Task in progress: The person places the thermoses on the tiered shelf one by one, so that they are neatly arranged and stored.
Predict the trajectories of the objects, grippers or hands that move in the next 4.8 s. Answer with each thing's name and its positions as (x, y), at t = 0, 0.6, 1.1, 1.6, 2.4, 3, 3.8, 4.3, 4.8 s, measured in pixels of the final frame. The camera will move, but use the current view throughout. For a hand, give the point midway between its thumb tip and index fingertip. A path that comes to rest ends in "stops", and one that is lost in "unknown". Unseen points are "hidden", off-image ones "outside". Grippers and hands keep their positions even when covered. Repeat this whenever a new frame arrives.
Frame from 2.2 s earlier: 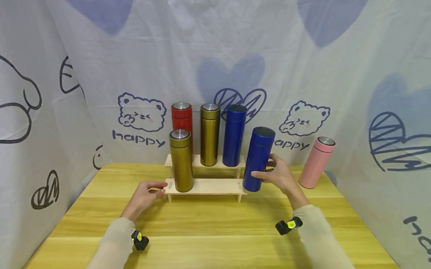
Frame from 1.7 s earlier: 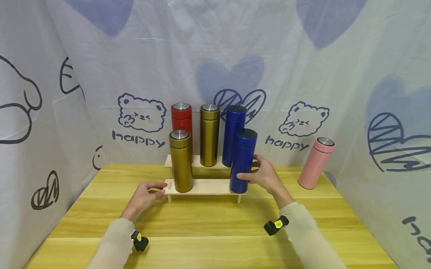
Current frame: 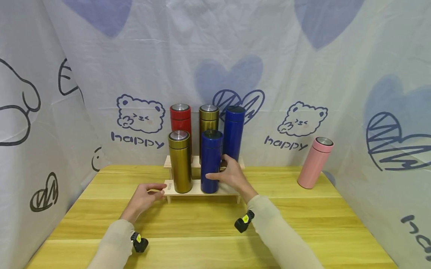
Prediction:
right hand: (211, 164) (209, 164) (209, 164) (209, 164) (218, 165) (240, 163) (281, 167) (299, 170) (308, 175)

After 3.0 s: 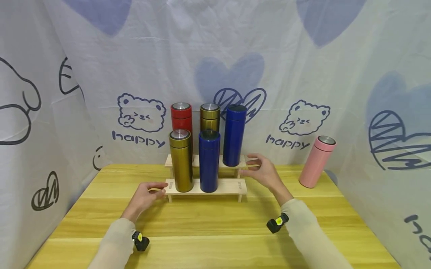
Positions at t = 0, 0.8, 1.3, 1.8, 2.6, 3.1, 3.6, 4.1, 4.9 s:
pink thermos: (317, 161) (317, 161) (317, 161) (317, 161) (317, 161) (317, 161) (317, 162) (310, 158) (292, 155)
right hand: (241, 162) (283, 166) (301, 169) (310, 174) (310, 170) (309, 168) (309, 167) (301, 163) (284, 160)

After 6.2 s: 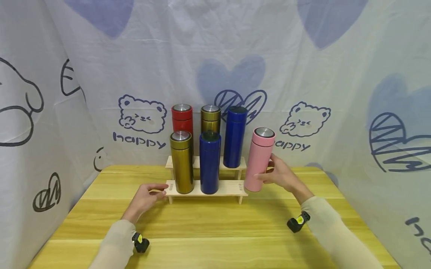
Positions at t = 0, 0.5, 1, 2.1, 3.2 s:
pink thermos: (259, 159) (250, 162) (244, 162) (236, 163) (234, 163)
right hand: (253, 165) (245, 166) (239, 166) (233, 168) (231, 168)

